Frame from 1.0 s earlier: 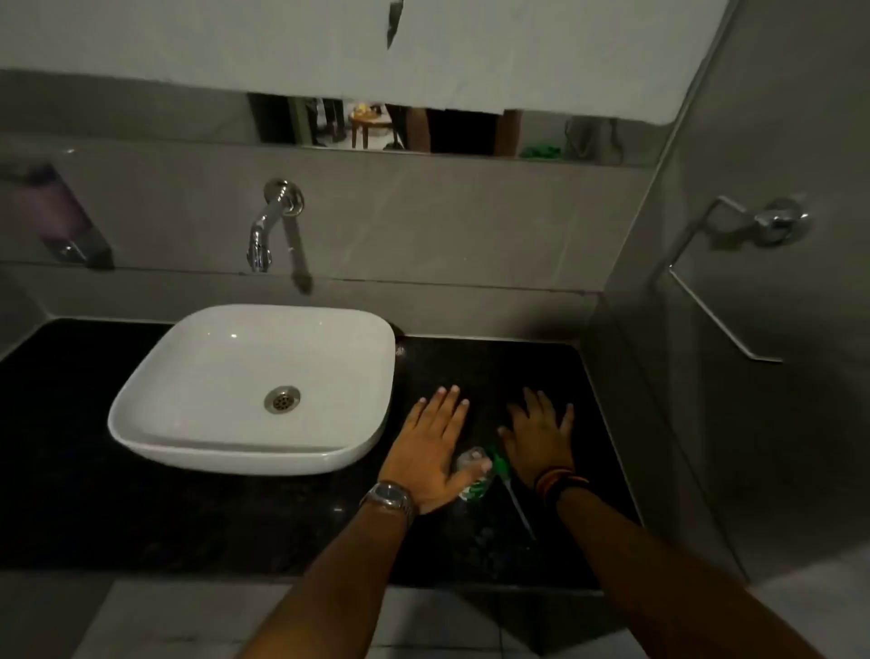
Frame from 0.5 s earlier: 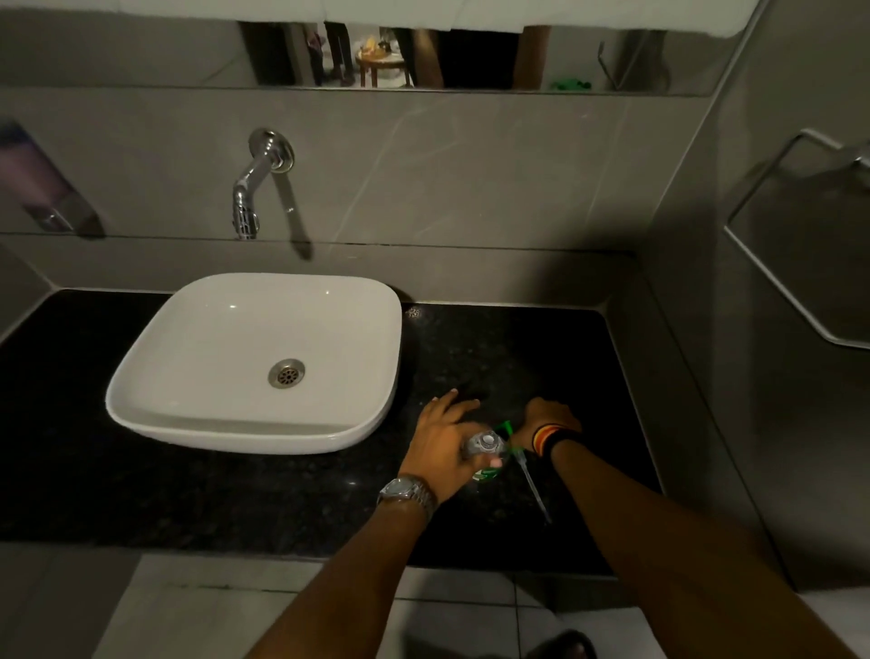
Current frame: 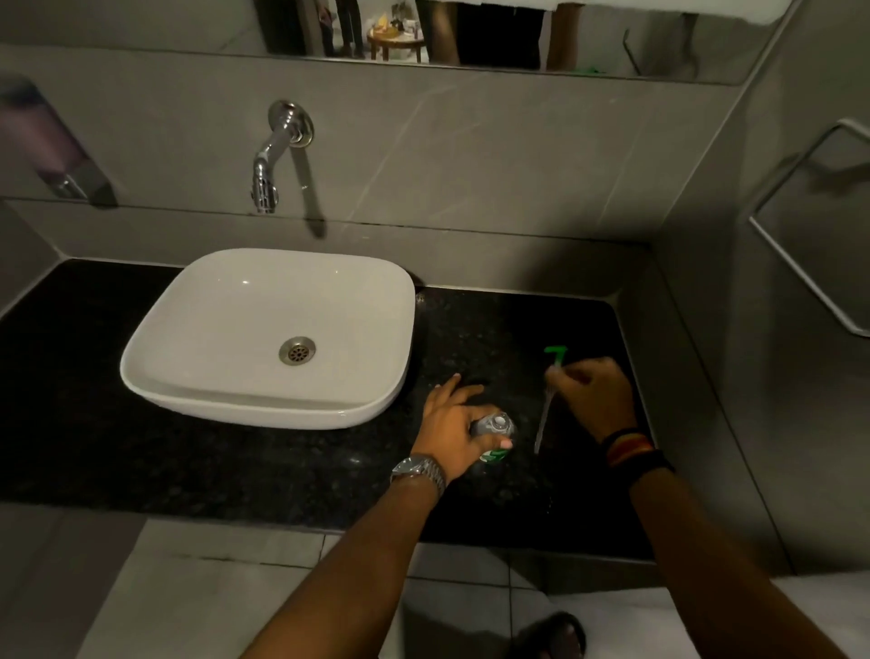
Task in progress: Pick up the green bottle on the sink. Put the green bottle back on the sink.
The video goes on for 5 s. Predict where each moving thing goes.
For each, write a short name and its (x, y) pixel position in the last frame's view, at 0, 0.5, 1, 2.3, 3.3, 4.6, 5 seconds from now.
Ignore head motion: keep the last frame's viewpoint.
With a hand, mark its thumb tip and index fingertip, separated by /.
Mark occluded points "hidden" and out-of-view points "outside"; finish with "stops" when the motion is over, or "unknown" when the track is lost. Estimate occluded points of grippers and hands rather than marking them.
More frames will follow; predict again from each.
green pump dispenser top with tube: (556, 364) (533, 368) (501, 404) (506, 411) (501, 410) (505, 417) (504, 417)
left hand: (510, 439)/(499, 407) (510, 437)/(501, 407) (508, 436)/(500, 405) (495, 429)/(496, 407) stops
right hand: (550, 374)/(560, 391) (531, 372)/(537, 361) (501, 419)/(506, 402) (483, 423)/(509, 416) stops

